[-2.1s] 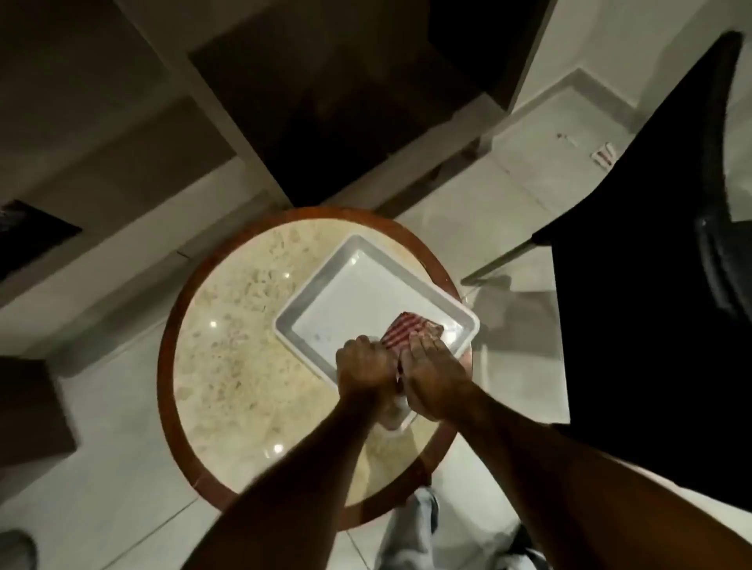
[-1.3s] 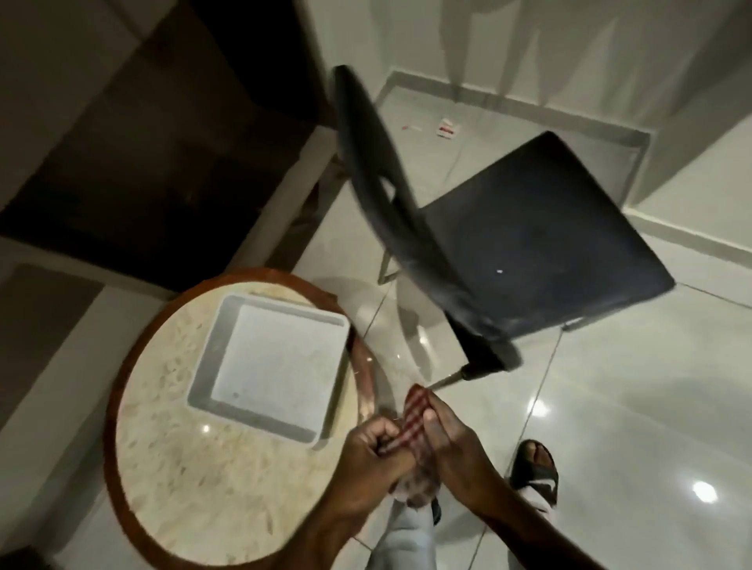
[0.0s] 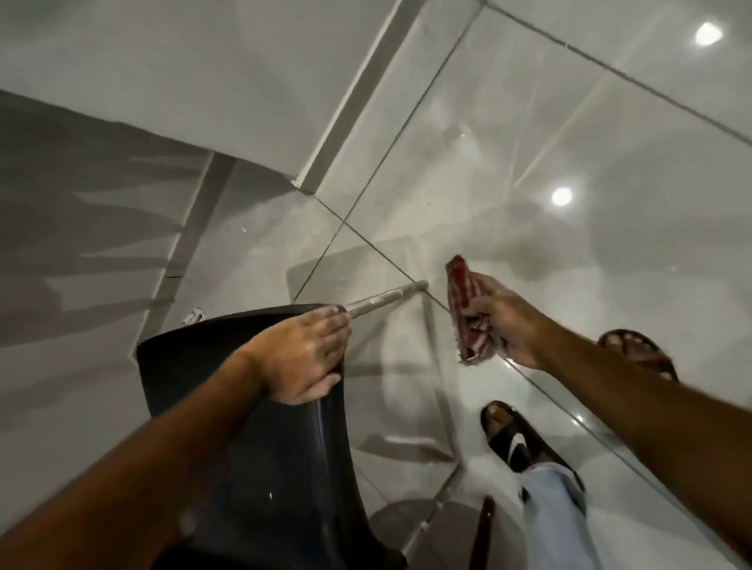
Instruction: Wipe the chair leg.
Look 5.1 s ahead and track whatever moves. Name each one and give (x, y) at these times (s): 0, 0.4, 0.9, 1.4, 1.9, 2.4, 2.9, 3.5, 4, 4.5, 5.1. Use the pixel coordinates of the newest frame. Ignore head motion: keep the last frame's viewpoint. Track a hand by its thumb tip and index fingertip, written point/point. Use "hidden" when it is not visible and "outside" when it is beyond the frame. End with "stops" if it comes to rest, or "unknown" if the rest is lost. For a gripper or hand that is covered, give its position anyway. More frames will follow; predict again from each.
red and white checked cloth: (469, 311) (409, 319) (363, 301) (410, 296) (360, 323) (396, 399) (440, 433) (363, 306) (404, 378) (376, 317) (347, 363)
left hand: (339, 371)/(340, 335) (332, 373)/(339, 336) (339, 354)/(338, 324) (340, 346)/(344, 322) (328, 346)/(329, 325) (323, 335)/(325, 288) (363, 521)/(366, 469) (340, 372)/(333, 321) (332, 364)/(333, 323) stops
right hand: (469, 318)/(457, 282) (406, 336)/(414, 272) (362, 350)/(364, 288) (407, 301)/(407, 279) (360, 329)/(367, 289) (406, 425)/(388, 369) (440, 452)/(439, 392) (361, 342)/(363, 288) (401, 382)/(405, 352) (376, 309)/(371, 308) (341, 361)/(329, 332)

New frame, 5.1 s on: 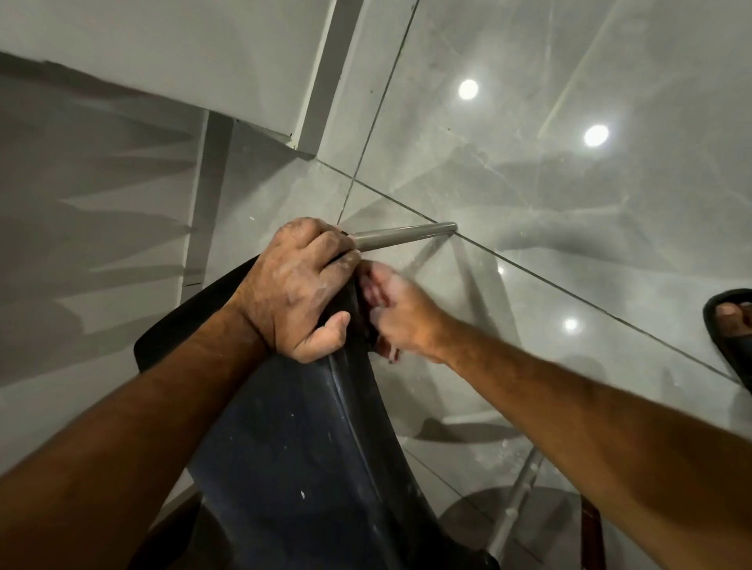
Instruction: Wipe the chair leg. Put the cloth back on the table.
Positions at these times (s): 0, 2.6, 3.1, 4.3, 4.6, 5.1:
red and white checked cloth: (376, 315) (551, 461) (539, 480) hidden hidden hidden
left hand: (349, 308)/(346, 257) (435, 558)/(418, 518) (447, 556)/(439, 506) unknown
right hand: (368, 313)/(346, 278) (548, 485)/(534, 445) (531, 488)/(528, 449) unknown

